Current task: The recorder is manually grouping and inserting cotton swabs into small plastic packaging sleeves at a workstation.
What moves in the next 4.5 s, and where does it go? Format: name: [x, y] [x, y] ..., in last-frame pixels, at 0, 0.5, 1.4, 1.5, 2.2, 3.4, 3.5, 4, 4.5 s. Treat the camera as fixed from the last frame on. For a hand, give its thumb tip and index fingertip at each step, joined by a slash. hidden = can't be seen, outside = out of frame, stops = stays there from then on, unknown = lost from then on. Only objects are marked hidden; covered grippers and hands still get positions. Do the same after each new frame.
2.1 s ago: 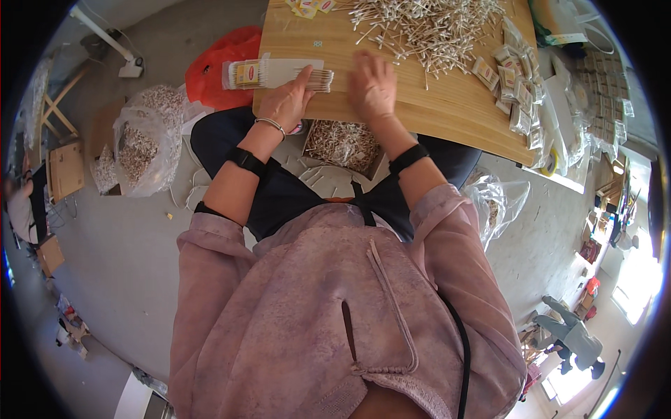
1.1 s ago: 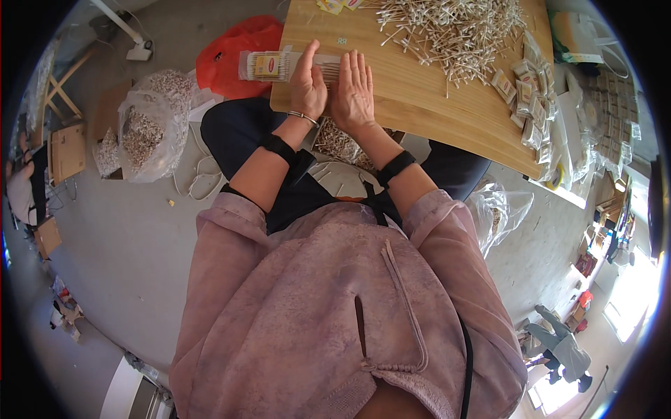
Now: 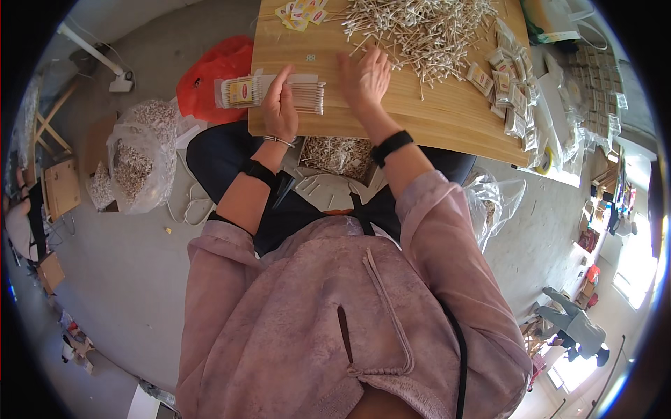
single cotton swab: [356, 49] [364, 46] [301, 82] [301, 82] [303, 82] hidden hidden hidden hidden
left hand: [283, 85]/[288, 68] [282, 85]/[287, 68] [282, 81]/[285, 64] [282, 81]/[285, 64] [286, 81]/[288, 64] [294, 98]/[294, 81] [301, 114]/[298, 97] [307, 127]/[301, 106] [314, 126]/[303, 101]
right hand: [341, 60]/[360, 51] [363, 59]/[362, 51] [310, 81]/[310, 75] [310, 80]/[310, 75] [315, 77]/[312, 67] [298, 120]/[313, 77] [300, 120]/[314, 75] [302, 123]/[313, 76] unknown

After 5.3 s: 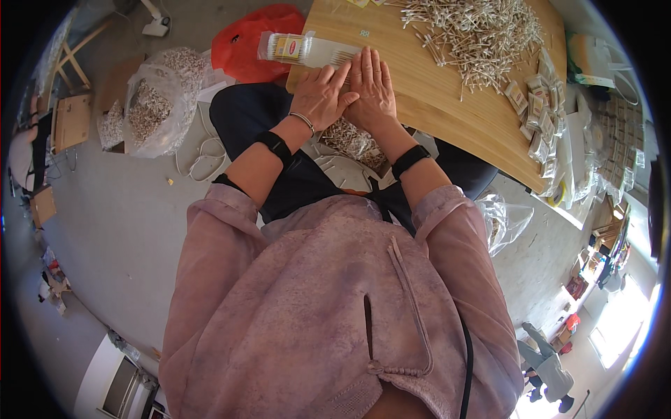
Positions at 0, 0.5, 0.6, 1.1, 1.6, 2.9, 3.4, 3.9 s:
left hand: [357, 94]/[347, 63] [358, 95]/[348, 63] [358, 94]/[348, 63] [360, 92]/[347, 59] [356, 87]/[345, 58] [339, 67]/[334, 42] [324, 53]/[331, 38] [324, 53]/[331, 40]

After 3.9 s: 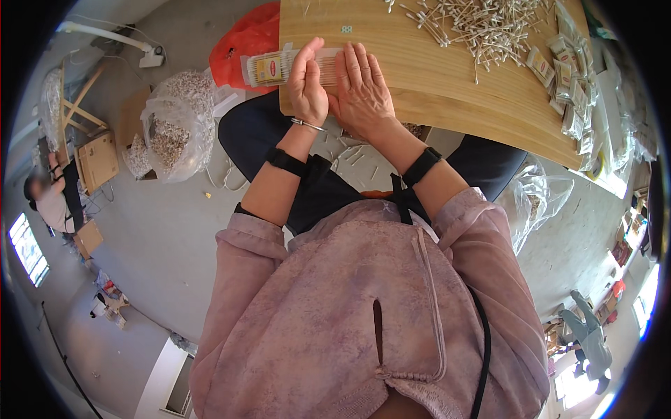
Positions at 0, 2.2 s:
left hand: [313, 59]/[318, 40] [261, 48]/[260, 39]

